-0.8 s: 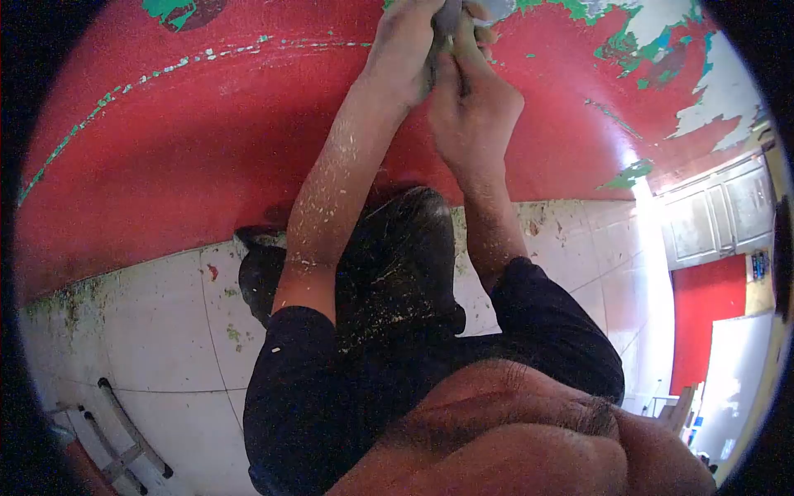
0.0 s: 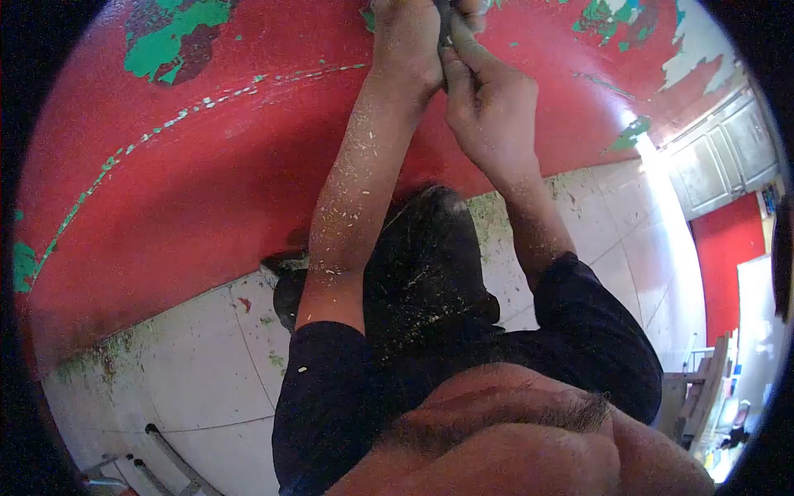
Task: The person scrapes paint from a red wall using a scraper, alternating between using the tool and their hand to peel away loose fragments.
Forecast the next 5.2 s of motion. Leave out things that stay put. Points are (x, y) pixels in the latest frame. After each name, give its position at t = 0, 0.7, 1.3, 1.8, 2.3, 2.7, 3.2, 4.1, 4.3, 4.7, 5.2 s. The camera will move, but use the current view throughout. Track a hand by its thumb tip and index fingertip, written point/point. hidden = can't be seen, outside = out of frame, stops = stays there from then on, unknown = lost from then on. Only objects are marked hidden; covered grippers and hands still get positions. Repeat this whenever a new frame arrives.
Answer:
metal paint scraper: (444, 19) (422, 59) (429, 44) (433, 61) (435, 52) (429, 26) (432, 30) (447, 64) (414, 18) (438, 46) (451, 12)
left hand: outside outside outside outside outside outside outside outside outside outside/(430, 2) outside/(450, 1)
right hand: (450, 57)/(446, 23) (439, 100)/(432, 70) (450, 74)/(448, 53) (457, 78)/(447, 54) (474, 67)/(454, 38) (473, 60)/(458, 48) (478, 46)/(459, 11) (498, 63)/(483, 29) (446, 46)/(430, 31) (475, 62)/(457, 56) (503, 45)/(483, 24)

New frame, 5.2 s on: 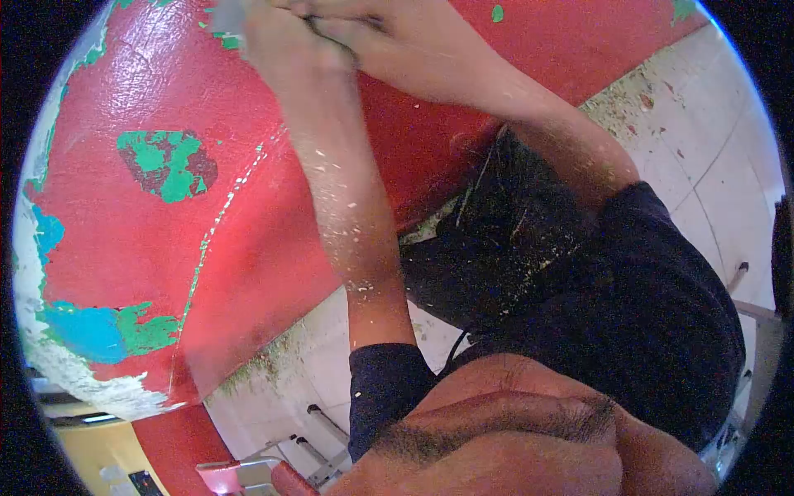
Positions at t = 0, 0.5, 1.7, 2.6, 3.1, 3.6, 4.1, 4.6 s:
metal paint scraper: (306, 20) (291, 22) (338, 9) (360, 16) (344, 1) outside outside (339, 13)
right hand: (340, 21)/(320, 16) (325, 24)/(307, 5) (362, 8)/outside (365, 26)/(350, 14) (366, 9)/outside (356, 6)/outside outside (339, 14)/outside

